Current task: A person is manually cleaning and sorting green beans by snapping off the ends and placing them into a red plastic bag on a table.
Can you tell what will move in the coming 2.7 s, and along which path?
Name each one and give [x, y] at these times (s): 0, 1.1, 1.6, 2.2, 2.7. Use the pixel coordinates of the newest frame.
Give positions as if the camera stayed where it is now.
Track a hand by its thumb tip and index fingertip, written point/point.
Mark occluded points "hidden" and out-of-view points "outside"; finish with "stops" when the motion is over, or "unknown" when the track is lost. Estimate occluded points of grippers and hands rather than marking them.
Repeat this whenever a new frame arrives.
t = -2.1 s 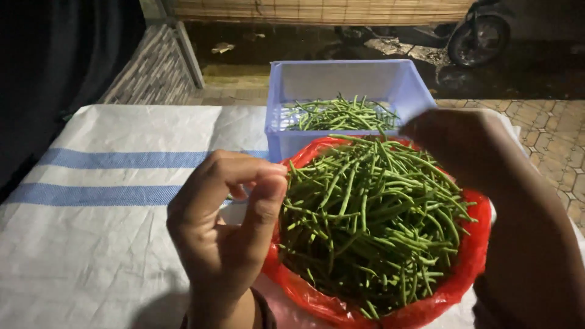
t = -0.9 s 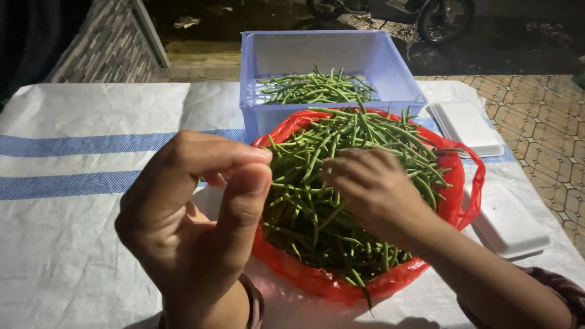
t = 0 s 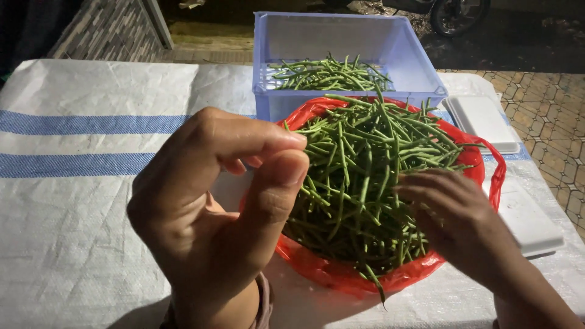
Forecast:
green bean: hidden [384, 163] [435, 154] [382, 98] [384, 135]
left hand: [289, 152]/[296, 159] [371, 158]/[360, 142] [414, 171]/[406, 176] [405, 146]/[397, 148] [374, 126]/[369, 118]
right hand: [408, 209]/[396, 194] [390, 162]/[393, 160] [446, 157]/[491, 122] [393, 178]/[392, 163] [428, 167]/[417, 153]

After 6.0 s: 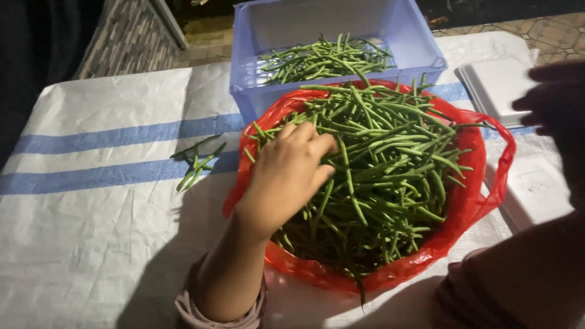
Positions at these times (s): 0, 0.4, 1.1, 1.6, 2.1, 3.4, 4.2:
green bean: hidden hidden hidden [316, 144] [343, 130] [378, 130] hidden
left hand: [328, 169]/[330, 150] [310, 151]/[313, 141] [340, 188]/[316, 179] [298, 134]/[295, 134] [317, 136]/[310, 131] [317, 142]/[317, 141] [306, 78]/[298, 59]
right hand: [528, 97]/[521, 81] [420, 145]/[412, 132] [386, 147]/[379, 141] [408, 145]/[400, 123] [397, 152]/[392, 134] [442, 132]/[435, 129] unknown

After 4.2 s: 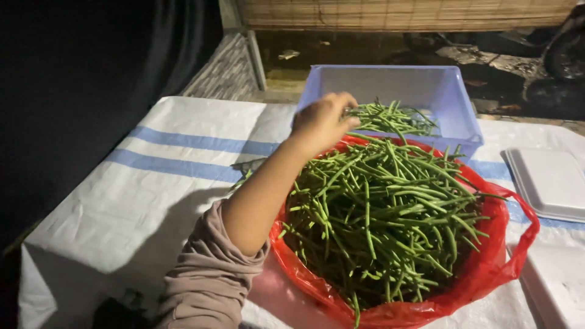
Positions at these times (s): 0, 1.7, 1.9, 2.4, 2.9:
green bean: hidden [386, 128] [404, 156] [384, 181] [392, 173]
left hand: [354, 124]/[351, 109] [346, 137]/[346, 138] [360, 162]/[360, 164] [360, 182]/[355, 173] [360, 183]/[362, 162]

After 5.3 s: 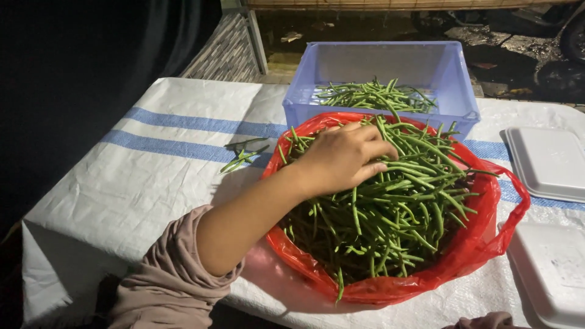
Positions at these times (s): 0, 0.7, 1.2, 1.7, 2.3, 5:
green bean: hidden hidden hidden [424, 119] [389, 169] hidden
left hand: [380, 166]/[388, 156] [330, 189]/[347, 183] [366, 155]/[365, 148] [371, 136]/[371, 140] [349, 166]/[352, 150] [356, 108]/[353, 84]

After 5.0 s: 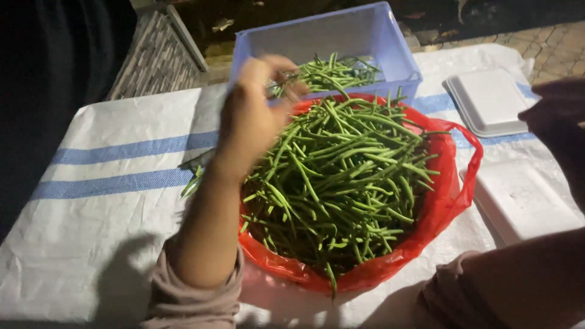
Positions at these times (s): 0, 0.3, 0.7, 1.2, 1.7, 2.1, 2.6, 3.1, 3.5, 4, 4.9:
green bean: hidden hidden [347, 149] [320, 160] [318, 160] [318, 158] hidden hidden hidden hidden hidden
left hand: [303, 94]/[293, 69] [365, 178]/[355, 163] [314, 154]/[314, 150] [287, 173]/[286, 168] [281, 178]/[284, 173] [254, 172]/[266, 178] [189, 155]/[212, 158] [218, 161]/[235, 168] [314, 193]/[305, 182] [313, 187]/[312, 186] [314, 219]/[315, 200]

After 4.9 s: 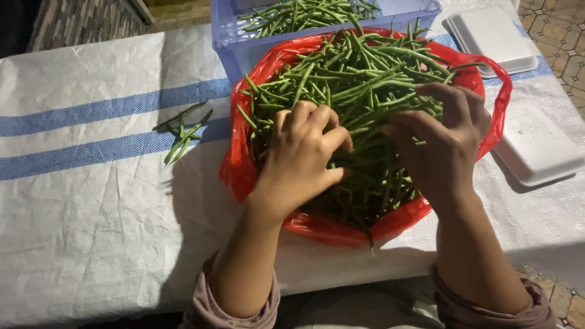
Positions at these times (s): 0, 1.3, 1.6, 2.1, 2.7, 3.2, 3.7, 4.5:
bunch of green beans: hidden [335, 112] [305, 96] [294, 98] [301, 107] [300, 97] [270, 90] [289, 89]
left hand: [341, 169]/[344, 147] [344, 122]/[339, 124] [298, 99]/[306, 90] [284, 95]/[294, 89] [289, 107]/[307, 101] [292, 95]/[310, 97] [262, 86]/[272, 82] [299, 97]/[303, 90]
right hand: [385, 120]/[392, 118] [433, 155]/[432, 171] [410, 166]/[419, 178] [396, 172]/[404, 179] [372, 162]/[378, 138] [358, 146]/[359, 150] [425, 150]/[428, 135] [447, 26]/[443, 53]

